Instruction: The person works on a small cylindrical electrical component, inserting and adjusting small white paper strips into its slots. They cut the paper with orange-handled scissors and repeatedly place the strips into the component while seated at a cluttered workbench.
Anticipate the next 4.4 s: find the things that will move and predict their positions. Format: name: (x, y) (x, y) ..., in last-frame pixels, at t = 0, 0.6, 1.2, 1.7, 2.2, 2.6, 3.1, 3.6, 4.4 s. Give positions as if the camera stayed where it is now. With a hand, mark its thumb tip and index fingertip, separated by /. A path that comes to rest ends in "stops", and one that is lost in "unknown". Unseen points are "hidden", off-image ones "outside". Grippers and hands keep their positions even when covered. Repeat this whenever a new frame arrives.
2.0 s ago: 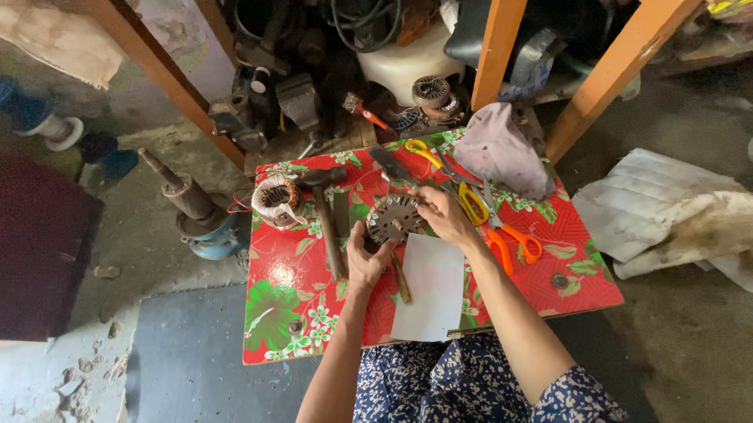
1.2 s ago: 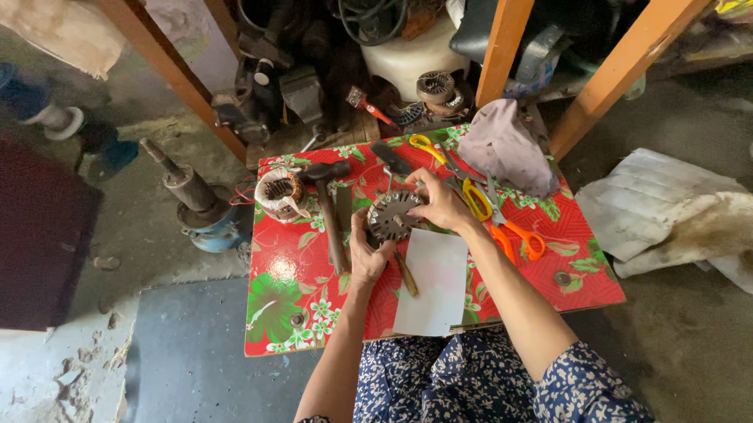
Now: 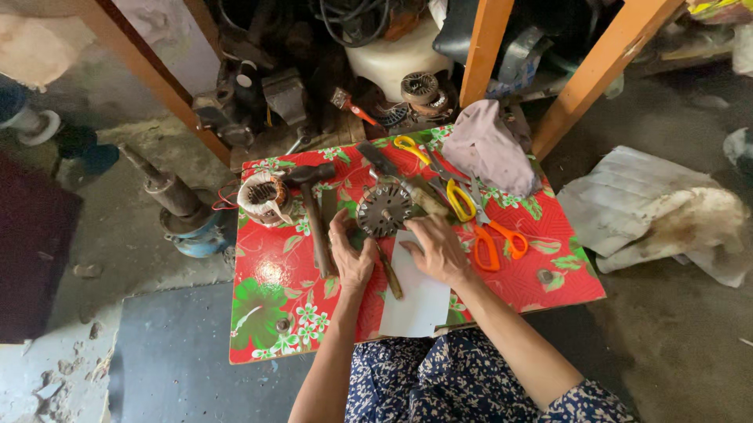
white paper sheet: (415, 291) (429, 240) (433, 233) (429, 234) (418, 218) (416, 219) (421, 232) (409, 248) (351, 149)
left hand: (367, 238)/(345, 211) (362, 235)/(350, 223) (405, 253)/(397, 253) (402, 253)/(397, 256) (407, 250)/(398, 255) (412, 253)/(398, 261) (387, 249)/(393, 260) (369, 232)/(372, 238) (352, 190)/(350, 187)
right hand: (405, 239)/(408, 221) (446, 190)/(442, 190) (440, 183)/(447, 173) (430, 227)/(452, 207) (420, 226)/(446, 202) (420, 226)/(442, 202) (445, 227)/(447, 207) (428, 240)/(434, 216) (375, 167)/(381, 157)

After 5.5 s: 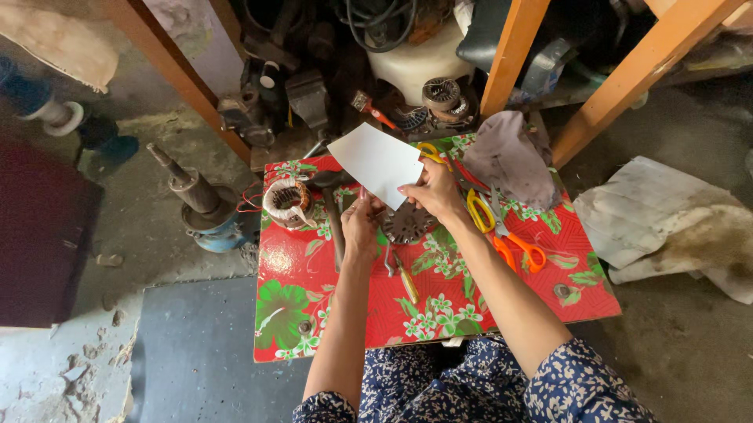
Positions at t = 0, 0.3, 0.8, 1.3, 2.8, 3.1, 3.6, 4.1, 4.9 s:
white paper sheet: (376, 162) (383, 158) (379, 157) (378, 160) (401, 161) (399, 167) (403, 189) (400, 176) (470, 211)
left hand: (364, 197)/(376, 198) (399, 211)/(390, 190) (396, 219)/(393, 198) (389, 194)/(384, 194) (375, 194)/(380, 192) (404, 217)/(394, 199) (401, 206)/(398, 208) (397, 211)/(397, 209) (439, 246)/(442, 249)
right hand: (400, 189)/(406, 168) (408, 183)/(415, 173) (412, 180)/(418, 175) (413, 188)/(417, 180) (425, 218)/(427, 213) (421, 216)/(425, 213) (422, 212)/(427, 211) (421, 211)/(440, 196) (464, 268)/(453, 235)

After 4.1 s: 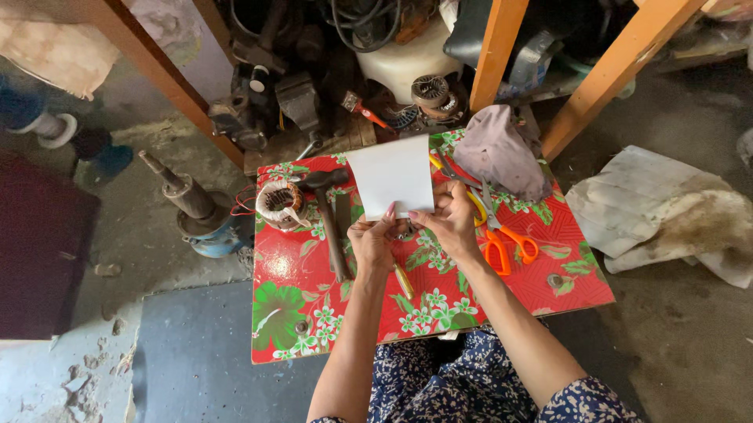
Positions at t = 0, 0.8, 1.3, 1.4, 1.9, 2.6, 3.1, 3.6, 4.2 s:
white paper sheet: (393, 176) (465, 209) (468, 205) (470, 207) (469, 203) stops
left hand: (391, 212)/(392, 209) (435, 245)/(438, 248) (435, 253)/(430, 256) (437, 252)/(427, 262) (438, 250)/(430, 254) (442, 252)/(432, 252) (441, 250)/(428, 257) stops
right hand: (415, 211)/(434, 195) (461, 266)/(449, 234) (467, 236)/(458, 236) (470, 238)/(461, 236) (468, 236)/(459, 248) stops

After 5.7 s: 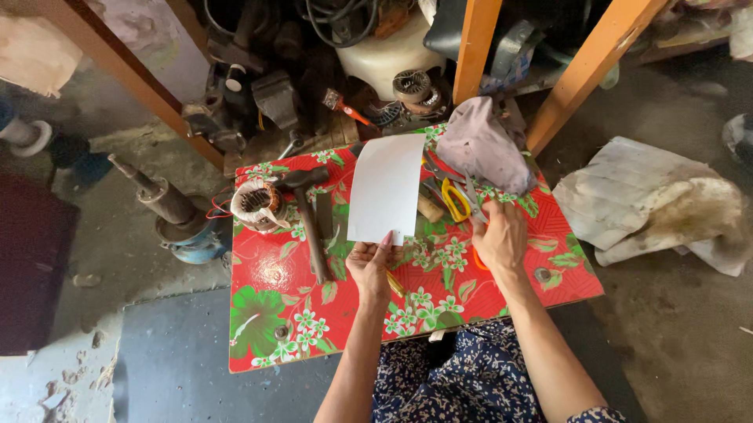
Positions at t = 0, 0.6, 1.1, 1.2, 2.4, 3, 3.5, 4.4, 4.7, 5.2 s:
white paper sheet: (386, 189) (392, 192) (397, 197) (400, 196) (448, 182) (457, 188) (460, 189) (463, 190) (466, 195) (488, 197)
orange-handled scissors: (479, 220) (481, 230) (481, 237) (488, 242) (453, 277) (453, 271) (452, 275) (456, 278) (455, 279) (448, 274)
left hand: (388, 236)/(386, 239) (393, 239)/(387, 244) (391, 237)/(389, 242) (390, 236)/(389, 241) (401, 218)/(402, 220) (405, 222)/(408, 222) (405, 221)/(409, 223) (405, 221)/(408, 225) (403, 214)/(408, 218) (410, 210)/(411, 226)
right hand: (475, 218)/(487, 208) (481, 257)/(492, 229) (483, 256)/(501, 237) (490, 262)/(508, 239) (462, 298)/(454, 287) (463, 288)/(450, 283) (462, 293)/(451, 286) (467, 288)/(466, 286) (470, 290)/(466, 287) (445, 289)/(443, 282)

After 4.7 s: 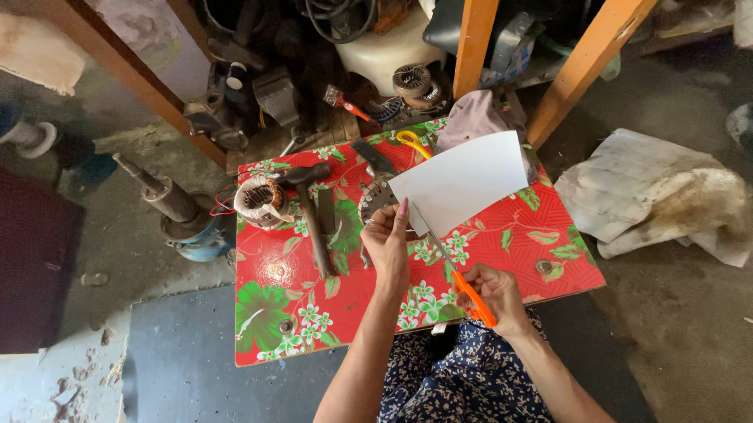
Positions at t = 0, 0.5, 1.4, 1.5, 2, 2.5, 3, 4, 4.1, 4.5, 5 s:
white paper sheet: (461, 183) (478, 183) (477, 196) (477, 195) (484, 204) (475, 215) (507, 214) stops
orange-handled scissors: (455, 273) (447, 267) (450, 266) (452, 266) (450, 269) (452, 267) (451, 264) (476, 241) (486, 248) stops
small white paper strip: hidden hidden hidden hidden hidden hidden (433, 233) (413, 230) (422, 237) (420, 234) (414, 233)
left hand: (403, 208)/(408, 213) (410, 204)/(412, 220) (417, 214)/(420, 225) (413, 212)/(418, 218) (415, 209)/(416, 223) (422, 215)/(424, 227) (428, 220)/(430, 231) (414, 233)/(412, 216) (417, 243)/(415, 224) (419, 244)/(416, 231) (415, 235)/(417, 227)
right hand: (471, 284)/(468, 281) (446, 283)/(444, 276) (462, 270)/(455, 272) (472, 263)/(459, 270) (451, 281)/(452, 278) (451, 280)/(454, 277) (445, 276)/(452, 277) (476, 244)/(489, 237) (463, 235)/(473, 220) (437, 229)/(437, 224) (426, 244)/(419, 222)

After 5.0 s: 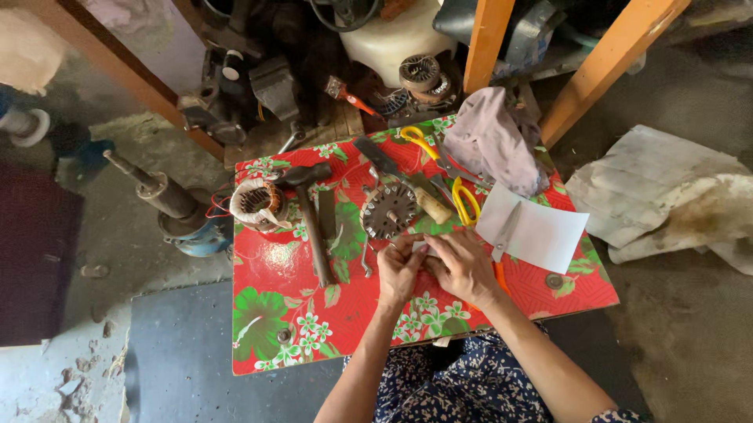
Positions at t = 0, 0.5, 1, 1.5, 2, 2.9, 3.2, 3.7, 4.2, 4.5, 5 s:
small white paper strip: (422, 247) (429, 252) (429, 253) (429, 251) (431, 253) (426, 251) (426, 253) (434, 257) (406, 247) (391, 232) (387, 211)
left hand: (423, 247)/(425, 238) (427, 250)/(429, 243) (426, 251)/(427, 240) (424, 250)/(425, 240) (423, 253)/(424, 244) (424, 256)/(422, 241) (423, 251)/(423, 245) (421, 250)/(422, 248) (403, 241)/(404, 241) (370, 233)/(374, 223) (376, 231)/(365, 214)
right hand: (435, 260)/(428, 238) (444, 260)/(435, 243) (437, 260)/(435, 244) (436, 258)/(436, 244) (431, 260)/(431, 252) (430, 262)/(429, 254) (428, 263)/(429, 259) (426, 266)/(433, 256) (412, 249)/(411, 244) (400, 231)/(398, 229) (391, 210)/(396, 209)

